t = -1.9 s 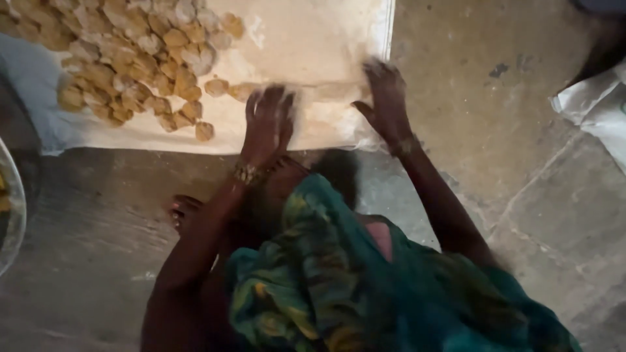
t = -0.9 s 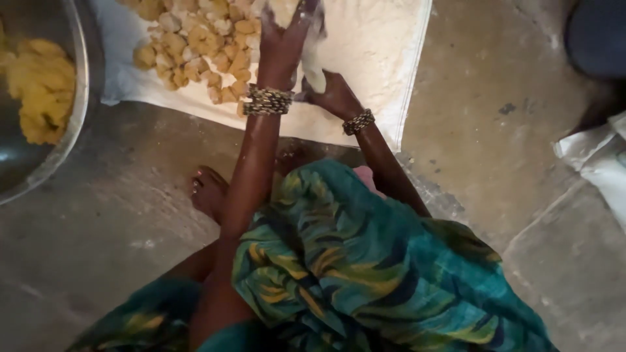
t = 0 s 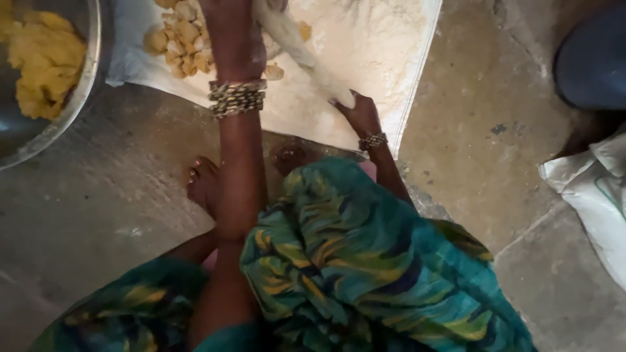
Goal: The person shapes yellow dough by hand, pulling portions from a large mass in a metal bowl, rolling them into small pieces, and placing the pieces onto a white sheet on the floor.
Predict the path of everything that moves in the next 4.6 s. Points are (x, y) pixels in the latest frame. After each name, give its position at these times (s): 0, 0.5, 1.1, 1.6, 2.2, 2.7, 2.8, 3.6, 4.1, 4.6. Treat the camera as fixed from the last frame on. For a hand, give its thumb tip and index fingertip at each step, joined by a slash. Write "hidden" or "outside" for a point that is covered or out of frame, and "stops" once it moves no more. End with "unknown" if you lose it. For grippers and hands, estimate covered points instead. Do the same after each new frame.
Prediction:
floured dough rope: (298, 51) (336, 29) (350, 79) (326, 80) (325, 86) (319, 86) (322, 86) (319, 88) (317, 89) (333, 89)
left hand: outside (347, 28)/(341, 14) (340, 62)/(340, 58) (315, 84)/(319, 69) (325, 90)/(325, 75) (314, 92)/(312, 75) (308, 91)/(307, 76) (320, 89)/(315, 73) (319, 94)/(313, 79) (303, 95)/(301, 82)
right hand: (330, 102)/(349, 91) (327, 93)/(336, 69) (346, 102)/(357, 77) (318, 100)/(330, 69) (321, 96)/(331, 75) (324, 93)/(325, 82) (330, 87)/(330, 78) (314, 103)/(327, 76) (317, 97)/(320, 79) (332, 88)/(331, 78)

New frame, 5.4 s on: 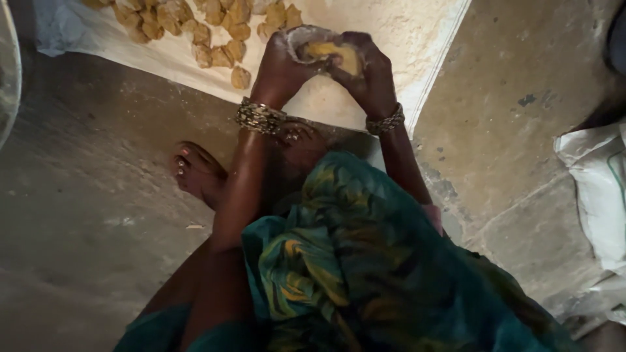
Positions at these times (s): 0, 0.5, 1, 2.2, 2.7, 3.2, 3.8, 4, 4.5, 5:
floured dough rope: (338, 55) (350, 48) (339, 49) (351, 58) (344, 51) (338, 53) (352, 46) (349, 48) (343, 51) (368, 61)
small dough piece: hidden (308, 57) (331, 82) stops
left hand: (335, 63)/(329, 37) (318, 66)/(315, 48) (339, 53)/(334, 35) (350, 63)/(345, 31) (344, 61)/(341, 33) (337, 60)/(337, 40) (342, 48)/(340, 17) (344, 55)/(342, 27) (338, 57)/(337, 40) (370, 65)/(370, 32)
right hand: (330, 65)/(342, 39) (350, 49)/(351, 36) (343, 52)/(345, 23) (374, 34)/(343, 13) (339, 61)/(353, 39) (351, 56)/(353, 43) (343, 60)/(356, 27) (341, 63)/(355, 36) (353, 59)/(352, 44) (399, 24)/(360, 9)

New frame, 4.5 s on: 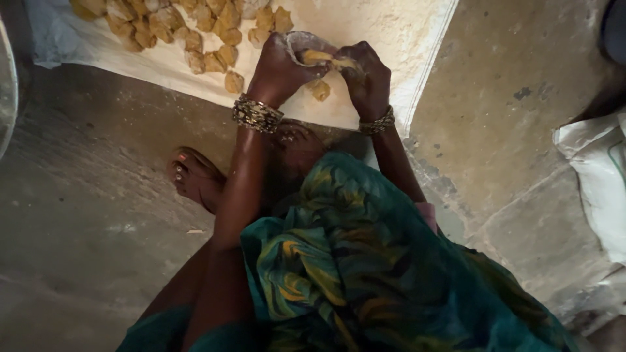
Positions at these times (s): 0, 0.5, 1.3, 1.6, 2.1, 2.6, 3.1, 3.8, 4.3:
floured dough rope: (335, 61) (360, 69) (349, 56) (349, 61) (372, 70) (349, 68) (354, 70) (382, 76) (349, 71)
small dough piece: hidden hidden hidden (330, 56) (342, 45) (355, 33) stops
left hand: (330, 67)/(328, 50) (361, 72)/(359, 41) (350, 65)/(347, 40) (345, 64)/(340, 45) (363, 77)/(367, 39) (347, 76)/(347, 52) (352, 79)/(355, 55) (340, 75)/(336, 24) (340, 62)/(341, 45)
right hand: (345, 67)/(343, 53) (388, 32)/(350, 20) (344, 66)/(358, 42) (352, 69)/(355, 52) (386, 39)/(365, 28) (341, 78)/(354, 54) (349, 77)/(359, 61) (387, 52)/(377, 40) (338, 83)/(354, 53)

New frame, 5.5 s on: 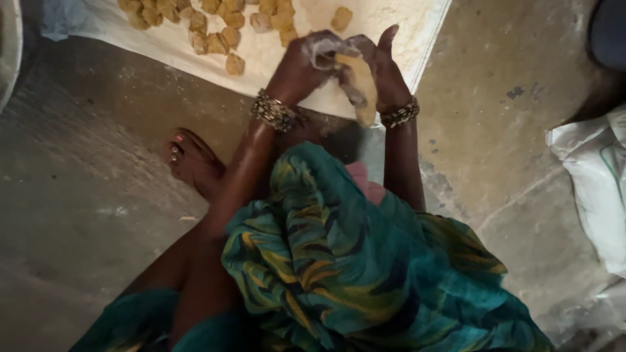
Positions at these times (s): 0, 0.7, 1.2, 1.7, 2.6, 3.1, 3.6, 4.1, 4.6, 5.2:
floured dough rope: (360, 83) (341, 65) (362, 82) (350, 61) (377, 49) (349, 58) (342, 61) (396, 54) (353, 59) (341, 64)
left hand: (344, 70)/(343, 40) (334, 66)/(335, 50) (333, 67)/(329, 25) (350, 69)/(346, 40) (321, 63)/(321, 44) (347, 71)/(346, 47) (348, 66)/(346, 46) (319, 64)/(314, 32) (348, 71)/(349, 40) (342, 73)/(343, 54)
right hand: (378, 44)/(348, 47) (337, 73)/(345, 53) (374, 51)/(367, 38) (340, 70)/(357, 46) (370, 51)/(375, 42) (353, 70)/(363, 45) (343, 70)/(350, 50) (383, 53)/(388, 41) (350, 76)/(362, 49) (353, 69)/(355, 60)

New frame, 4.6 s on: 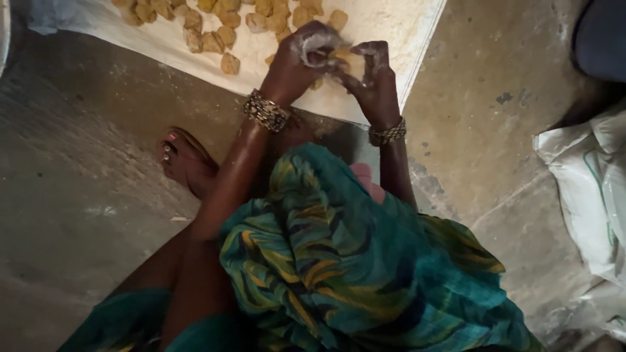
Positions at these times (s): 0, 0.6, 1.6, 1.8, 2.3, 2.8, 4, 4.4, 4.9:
floured dough rope: (348, 59) (337, 64) (339, 55) (334, 56) (339, 51) (338, 57) hidden hidden hidden
left hand: (344, 71)/(345, 40) (338, 72)/(338, 54) (342, 74)/(342, 38) (342, 73)/(347, 34) (346, 65)/(346, 32) (344, 69)/(344, 43) (313, 95)/(269, 29) (312, 56)/(274, 12) outside
right hand: (345, 76)/(358, 49) (348, 69)/(350, 60) (340, 73)/(356, 46) (346, 69)/(352, 47) (343, 63)/(354, 44) (342, 69)/(350, 47) (328, 51)/(346, 7) (305, 22)/(306, 17) outside

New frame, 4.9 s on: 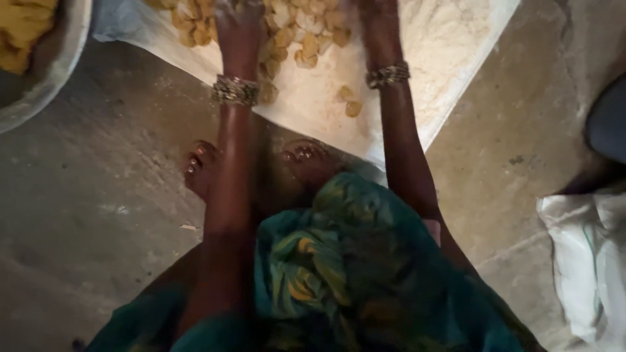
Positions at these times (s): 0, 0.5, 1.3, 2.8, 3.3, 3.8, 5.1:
yellow dough portion: hidden hidden hidden (69, 97) (71, 141) outside (200, 192)
large metal bowl: (37, 57) (37, 57) (25, 92) outside stops
left hand: (270, 17)/(264, 4) (338, 88)/(337, 80) (106, 111)/(98, 99) (102, 85)/(61, 66) (50, 131)/(59, 116) outside (196, 231)/(195, 201)
right hand: outside (409, 134)/(403, 126) (396, 159)/(397, 148) (81, 88)/(9, 72) (64, 66)/(42, 61) outside (219, 175)/(204, 156)

